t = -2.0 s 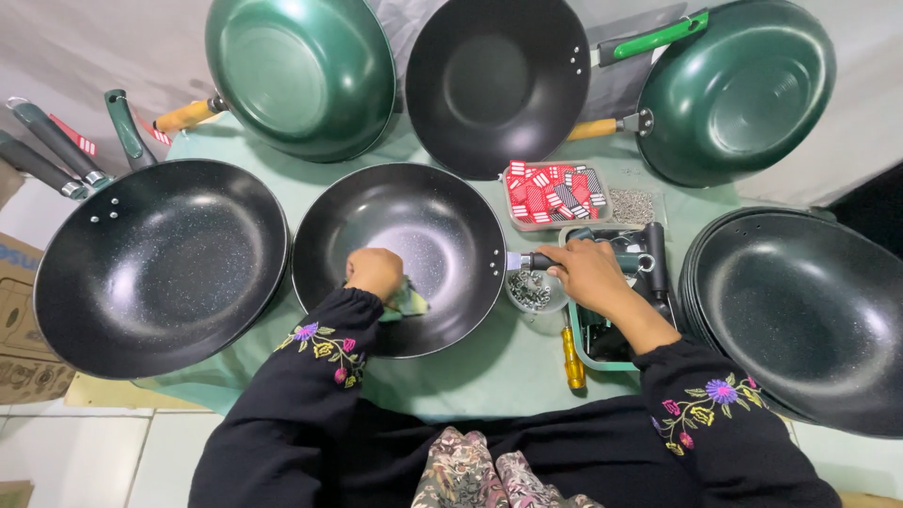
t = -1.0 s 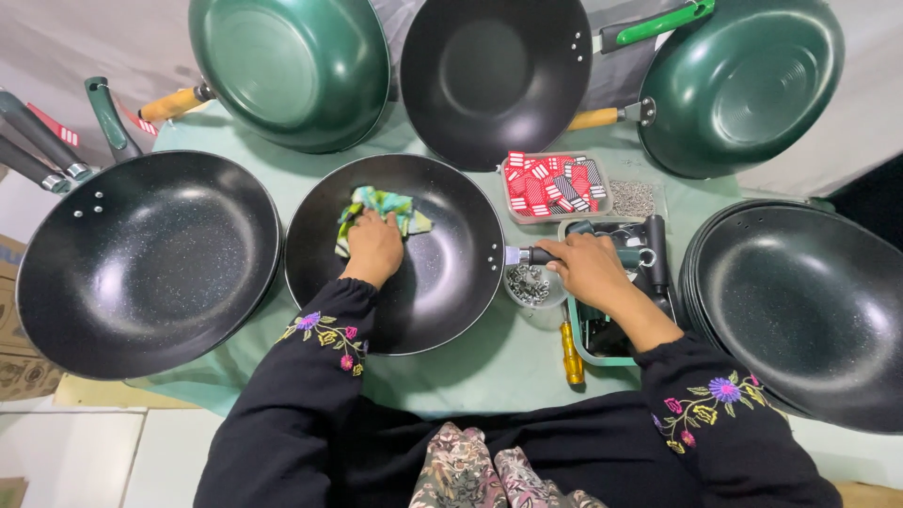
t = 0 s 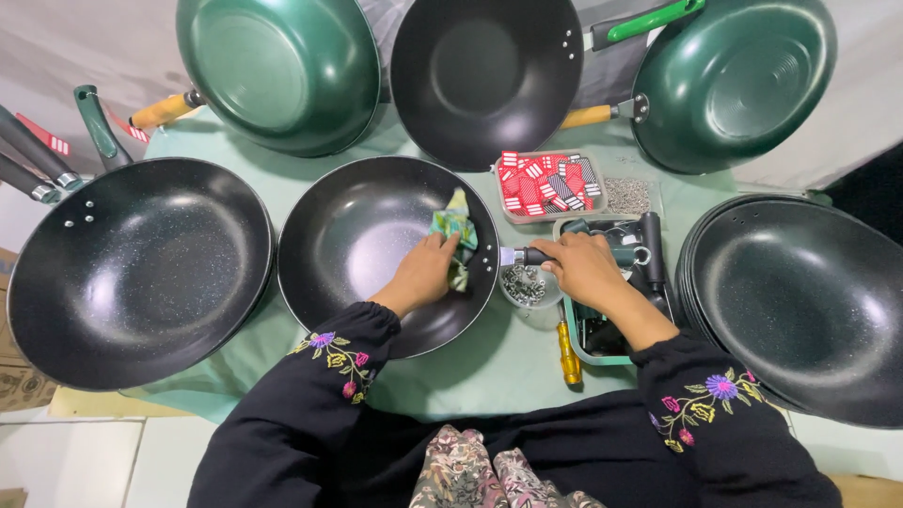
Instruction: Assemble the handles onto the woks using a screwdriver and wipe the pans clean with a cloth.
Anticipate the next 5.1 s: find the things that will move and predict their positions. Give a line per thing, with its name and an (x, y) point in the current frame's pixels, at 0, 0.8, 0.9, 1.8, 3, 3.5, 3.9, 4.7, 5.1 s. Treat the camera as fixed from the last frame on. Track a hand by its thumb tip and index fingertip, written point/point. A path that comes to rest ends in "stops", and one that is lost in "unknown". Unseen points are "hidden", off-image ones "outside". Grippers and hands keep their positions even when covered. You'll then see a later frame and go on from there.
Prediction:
green and yellow patterned cloth: (454, 233) (366, 209) (356, 212) (359, 219) (449, 277) (440, 311) (450, 260) (355, 276) (442, 297)
left hand: (438, 269)/(454, 237) (371, 224)/(370, 226) (363, 224)/(361, 225) (347, 217)/(347, 220) (445, 267)/(440, 261) (439, 309)/(437, 304) (447, 273)/(449, 260) (372, 258)/(368, 261) (437, 283)/(437, 270)

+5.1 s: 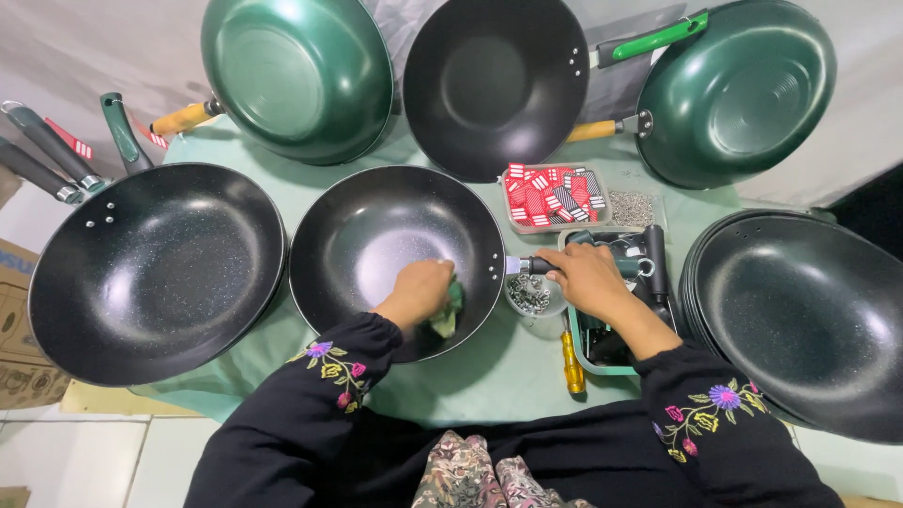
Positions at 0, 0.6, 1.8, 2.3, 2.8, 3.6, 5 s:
green and yellow patterned cloth: (446, 303) (428, 225) (453, 291) (437, 233) (345, 246) (450, 267) (430, 310)
left hand: (441, 289)/(441, 276) (430, 257)/(432, 230) (439, 272)/(441, 270) (431, 251)/(435, 247) (375, 241)/(368, 243) (447, 280)/(458, 269) (422, 286)/(422, 288)

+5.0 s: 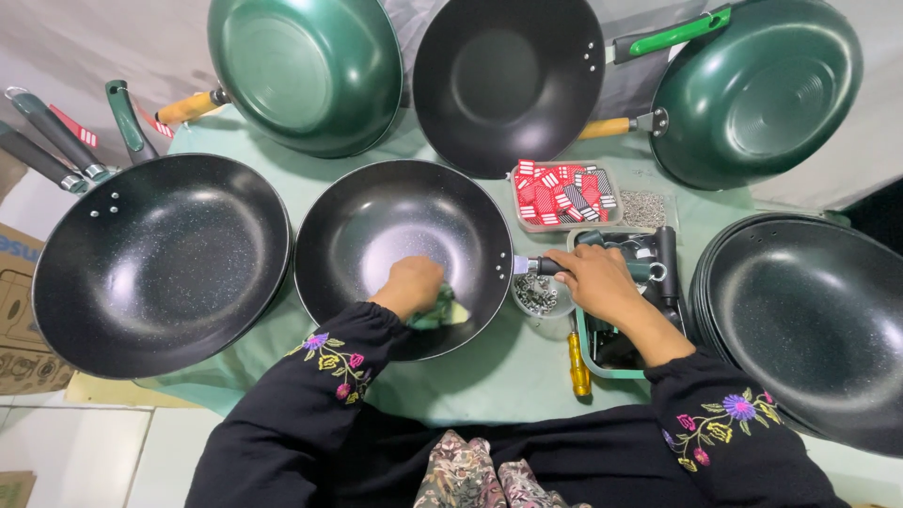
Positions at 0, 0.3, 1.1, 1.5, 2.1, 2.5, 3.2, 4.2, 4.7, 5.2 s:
green and yellow patterned cloth: (437, 308) (446, 238) (354, 276) (439, 314) (427, 229) (379, 258) (449, 261) (421, 321) (447, 270) (402, 224)
left hand: (430, 284)/(430, 285) (440, 253)/(447, 241) (377, 268)/(367, 266) (430, 304)/(429, 298) (423, 244)/(433, 226) (387, 245)/(385, 242) (439, 268)/(446, 257) (419, 301)/(413, 306) (455, 280)/(456, 270) (408, 230)/(410, 226)

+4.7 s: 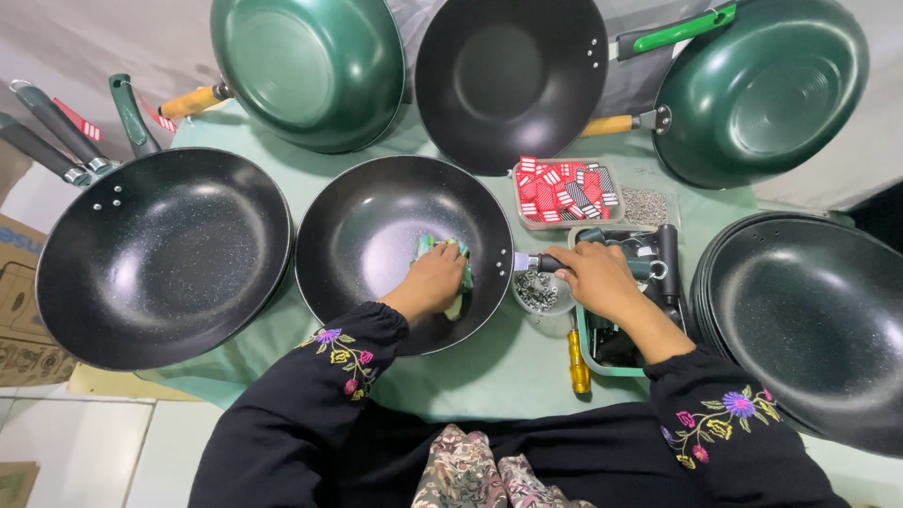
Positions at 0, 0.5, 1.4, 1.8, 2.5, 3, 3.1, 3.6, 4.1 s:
green and yellow patterned cloth: (447, 265) (403, 219) (429, 315) (456, 248) (372, 257) (414, 307) (440, 300) (446, 225) (363, 232)
left hand: (455, 275)/(456, 266) (408, 225)/(411, 221) (421, 310)/(421, 296) (449, 262)/(461, 249) (379, 239)/(377, 240) (425, 283)/(424, 285) (441, 278)/(444, 278) (437, 237)/(450, 219) (384, 222)/(378, 221)

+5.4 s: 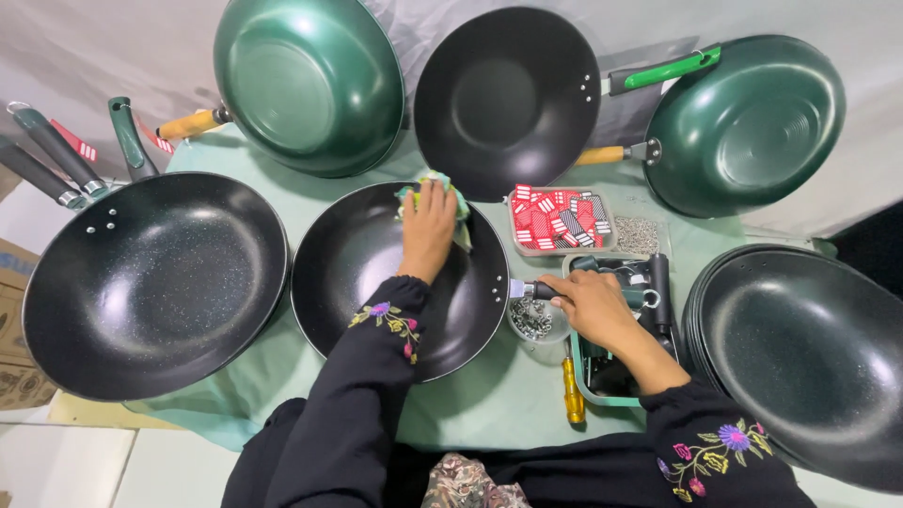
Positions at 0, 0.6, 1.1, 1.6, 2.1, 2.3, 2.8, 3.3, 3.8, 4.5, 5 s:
green and yellow patterned cloth: (439, 202) (360, 216) (329, 239) (373, 332) (497, 336) (516, 296) (499, 215) (428, 192) (342, 218) (364, 346) (489, 328)
left hand: (446, 201)/(452, 192) (346, 203)/(346, 206) (330, 237)/(321, 231) (364, 312)/(354, 310) (488, 351)/(482, 316) (515, 309)/(503, 278) (505, 230)/(499, 215) (423, 189)/(425, 186) (327, 219)/(323, 221) (354, 344)/(346, 344) (484, 347)/(485, 314)

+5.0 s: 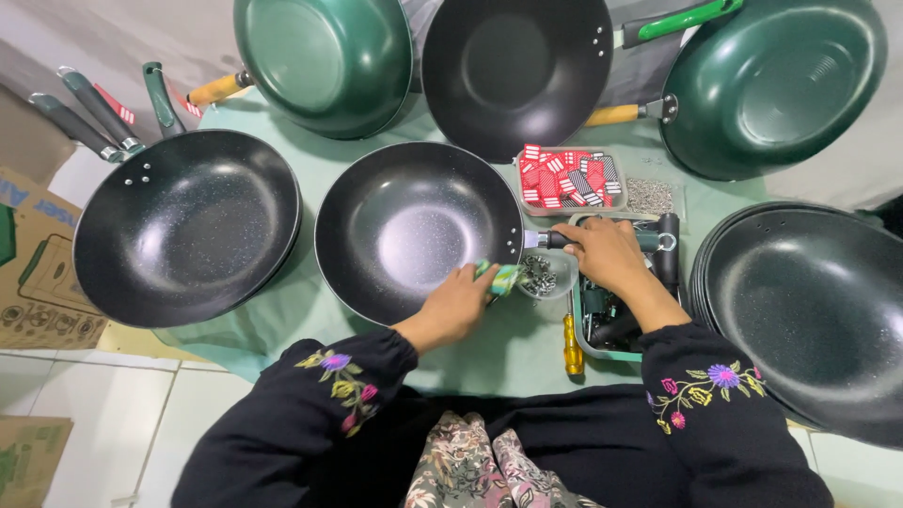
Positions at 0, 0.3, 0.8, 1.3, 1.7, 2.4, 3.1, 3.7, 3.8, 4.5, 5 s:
green and yellow patterned cloth: (495, 278) (524, 221) (472, 164) (409, 150) (362, 163) (336, 206) (381, 299) (477, 247) (471, 233) (401, 236) (483, 279)
left hand: (489, 295)/(492, 265) (510, 232)/(530, 213) (485, 168)/(489, 164) (415, 146)/(414, 145) (353, 168)/(347, 169) (331, 222)/(320, 209) (397, 298)/(393, 299) (477, 273)/(489, 245) (486, 261)/(489, 229) (402, 240)/(400, 229) (473, 293)/(481, 277)

